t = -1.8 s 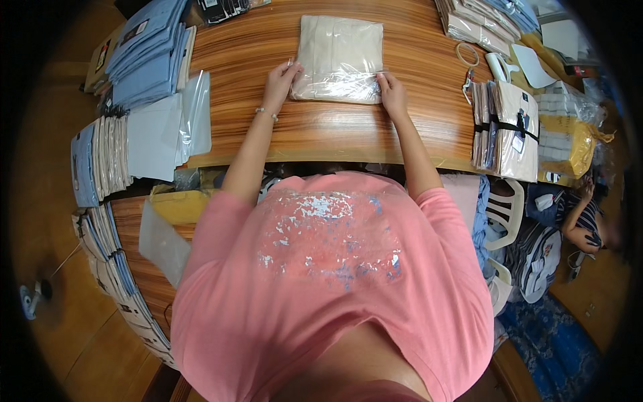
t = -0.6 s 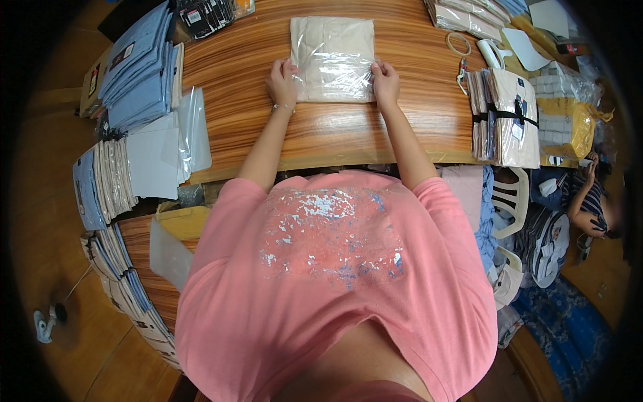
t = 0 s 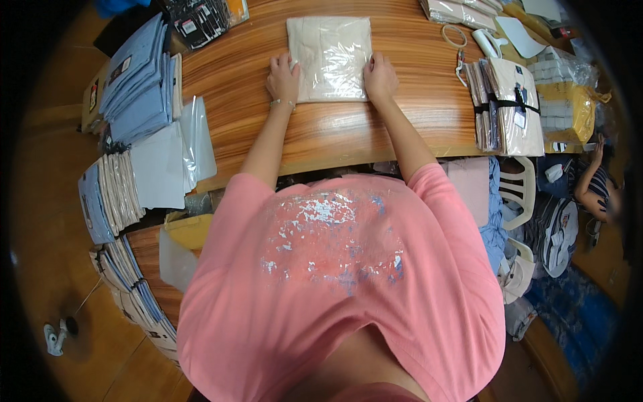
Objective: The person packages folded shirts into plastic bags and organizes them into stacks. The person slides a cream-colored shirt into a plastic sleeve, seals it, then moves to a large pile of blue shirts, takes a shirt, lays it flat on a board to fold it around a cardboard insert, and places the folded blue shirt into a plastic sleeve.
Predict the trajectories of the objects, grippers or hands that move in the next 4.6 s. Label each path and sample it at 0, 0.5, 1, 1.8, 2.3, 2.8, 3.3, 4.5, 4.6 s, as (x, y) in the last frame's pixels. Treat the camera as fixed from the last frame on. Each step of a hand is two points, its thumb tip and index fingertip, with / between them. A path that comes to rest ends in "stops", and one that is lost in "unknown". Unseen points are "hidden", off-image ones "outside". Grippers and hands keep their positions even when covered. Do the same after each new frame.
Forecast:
folded cream shirt with navy tag: (330, 58) (332, 61) (332, 58) (323, 77) (340, 83) (340, 102) (343, 96) (342, 100) (341, 102)
clear plastic sleeve: (330, 60) (332, 64) (332, 60) (323, 77) (340, 83) (340, 102) (344, 96) (340, 103) (338, 103)
left hand: (299, 65)/(290, 62) (295, 77)/(289, 60) (284, 67)/(276, 54) (361, 125)/(352, 87) (285, 81)/(326, 71) (322, 91)/(344, 86) (322, 80)/(343, 72) (276, 89)/(273, 82) (276, 87)/(275, 82)
right hand: (368, 65)/(372, 63) (370, 74)/(375, 63) (381, 66)/(386, 57) (370, 95)/(372, 97) (366, 64)/(372, 50) (366, 70)/(371, 64) unknown

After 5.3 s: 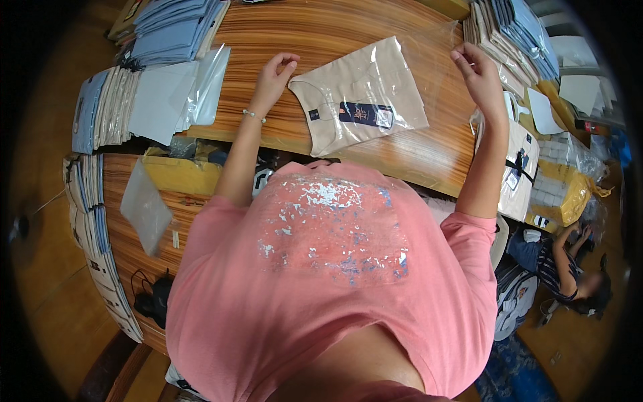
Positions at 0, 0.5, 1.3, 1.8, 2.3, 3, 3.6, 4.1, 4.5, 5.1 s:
folded cream shirt with navy tag: (360, 98) (357, 98) (357, 98) (357, 98) (357, 98) (357, 98) (365, 98) (367, 120) (359, 120) (359, 120)
clear plastic sleeve: (397, 80) (374, 49) (279, 136) (182, 144) hidden hidden hidden hidden hidden hidden
clear plastic sleeve: hidden hidden hidden hidden hidden (211, 83) (184, 51) (288, 55) (374, 51) (408, 48)
left hand: (295, 63)/(298, 58) (396, 80)/(393, 41) (270, 144)/(264, 122) (172, 146)/(177, 140) (184, 150)/(184, 154) (191, 91)/(181, 88) (156, 64)/(163, 62) (282, 20)/(299, 24) (334, 27)/(372, 44) (370, 49)/(379, 50)
right hand: (461, 50)/(463, 52) (418, 29)/(404, 31) (281, 122)/(273, 115) (259, 135)/(256, 132) (263, 131)/(262, 126) (218, 118)/(212, 97) (284, 78)/(296, 54) (321, 95)/(343, 55) (399, 61)/(398, 65) (427, 91)/(423, 90)

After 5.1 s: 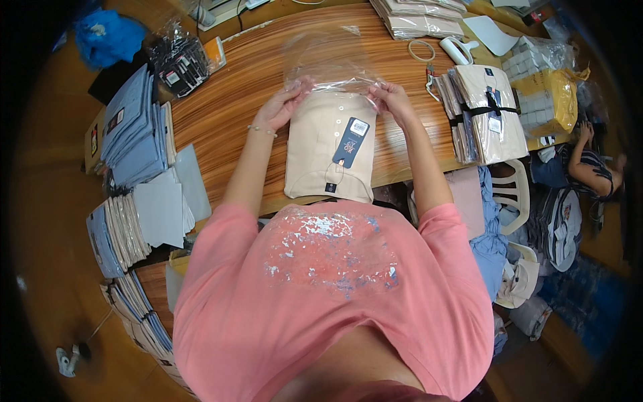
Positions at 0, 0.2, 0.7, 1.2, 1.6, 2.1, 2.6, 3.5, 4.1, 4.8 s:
folded cream shirt with navy tag: (332, 146) (332, 146) (332, 146) (332, 146) (332, 146) (329, 148) (322, 147) (315, 121) (303, 100) (304, 99)
clear plastic sleeve: (330, 62) (332, 60) (337, 57) (335, 57) (336, 64) (329, 77) (320, 117) (314, 125) (301, 107) (303, 104)
left hand: (298, 85)/(307, 80) (297, 87)/(302, 83) (303, 94)/(302, 95) (303, 89)/(303, 84) (303, 107)/(304, 95) (292, 121)/(293, 107) (288, 167)/(289, 155) (283, 180)/(281, 178) (335, 190)/(333, 167) (341, 158)/(329, 129)
right hand: (370, 90)/(367, 91) (376, 86)/(372, 89) (373, 96)/(375, 96) (368, 96)/(373, 99) (375, 109)/(377, 109) (366, 122)/(367, 122) (362, 166)/(361, 165) (361, 164)/(362, 166) (328, 153)/(330, 151) (330, 160)/(333, 156)

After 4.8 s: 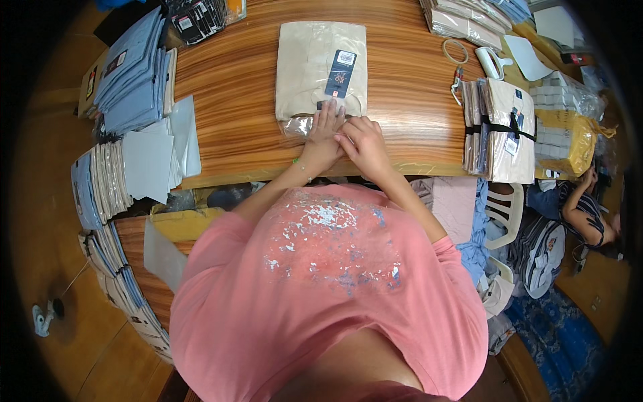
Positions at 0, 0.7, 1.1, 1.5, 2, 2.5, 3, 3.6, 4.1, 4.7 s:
folded cream shirt with navy tag: (321, 68) (319, 71) (319, 68) (322, 42) (335, 59) (334, 64) (335, 59) (334, 56) (329, 57) (330, 69)
clear plastic sleeve: (321, 73) (319, 78) (320, 73) (320, 42) (335, 65) (333, 71) (335, 66) (333, 65) (328, 66) (330, 84)
left hand: (348, 137)/(342, 105) (341, 153)/(336, 122) (312, 148)/(319, 96) (313, 68)/(305, 60) (346, 141)/(339, 123) (340, 136)/(336, 133) (348, 140)/(345, 117) (348, 139)/(344, 114) (323, 143)/(317, 123) (291, 125)/(295, 120)
right hand: (339, 138)/(343, 134) (362, 110)/(362, 105) (346, 114)/(342, 95) (373, 82)/(379, 62) (369, 95)/(368, 84) (348, 119)/(347, 114) (352, 103)/(351, 97) (345, 99)/(341, 85) (340, 105)/(335, 97) (292, 141)/(291, 133)

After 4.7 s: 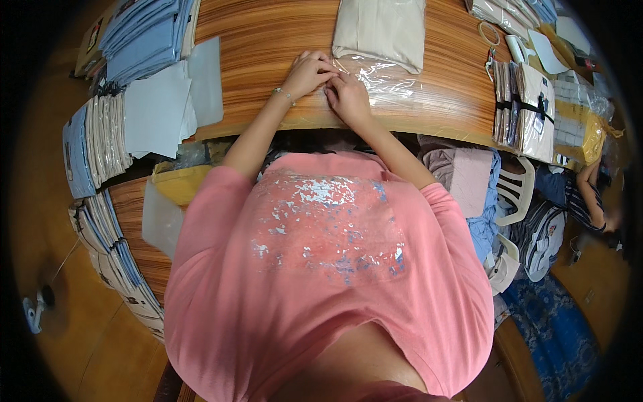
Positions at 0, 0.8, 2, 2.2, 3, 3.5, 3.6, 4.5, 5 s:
clear plastic sleeve: (379, 40) (378, 39) (378, 23) (378, 22) (377, 21) (378, 21) (376, 21) (383, 23) (383, 19)
left hand: (331, 76)/(335, 71) (323, 63)/(327, 58) (335, 25)/(332, 29) (338, 22)/(333, 26) (340, 26)/(332, 21) (332, 26)/(329, 12) (327, 32)/(320, 14) outside outside
right hand: (331, 92)/(331, 84) (443, 134)/(446, 125) (422, 46)/(417, 49) (421, 44)/(417, 46) (415, 44)/(417, 46) (417, 48)/(423, 41) (419, 54)/(426, 45) outside outside

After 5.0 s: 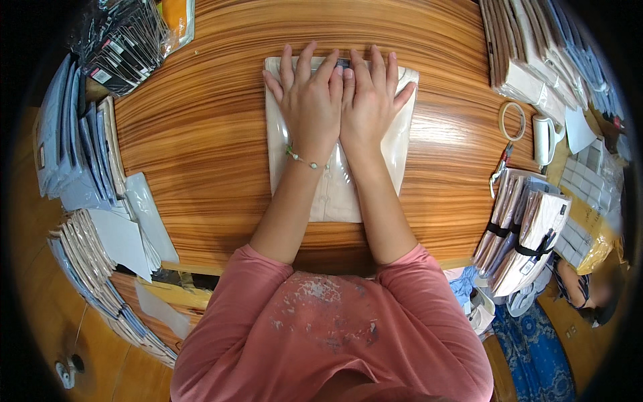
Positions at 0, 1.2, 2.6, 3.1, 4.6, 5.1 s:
folded cream shirt with navy tag: (340, 141) (312, 210) (25, 186) stops
clear plastic sleeve: (340, 141) (312, 210) (25, 186) stops
bagged cream shirt: (113, 144) (113, 144) (113, 144) (120, 138) (217, 127) (232, 149)
left hand: (340, 70)/(338, 53) (252, 210)/(274, 190) (24, 229)/(27, 236) (82, 192)/(92, 167) (97, 180)/(99, 177) (204, 163)/(159, 150)
right hand: (346, 71)/(355, 54) (358, 186)/(349, 169) (203, 145)/(200, 118) (128, 142)/(130, 138) (329, 131)/(298, 114) (314, 140)/(326, 117)

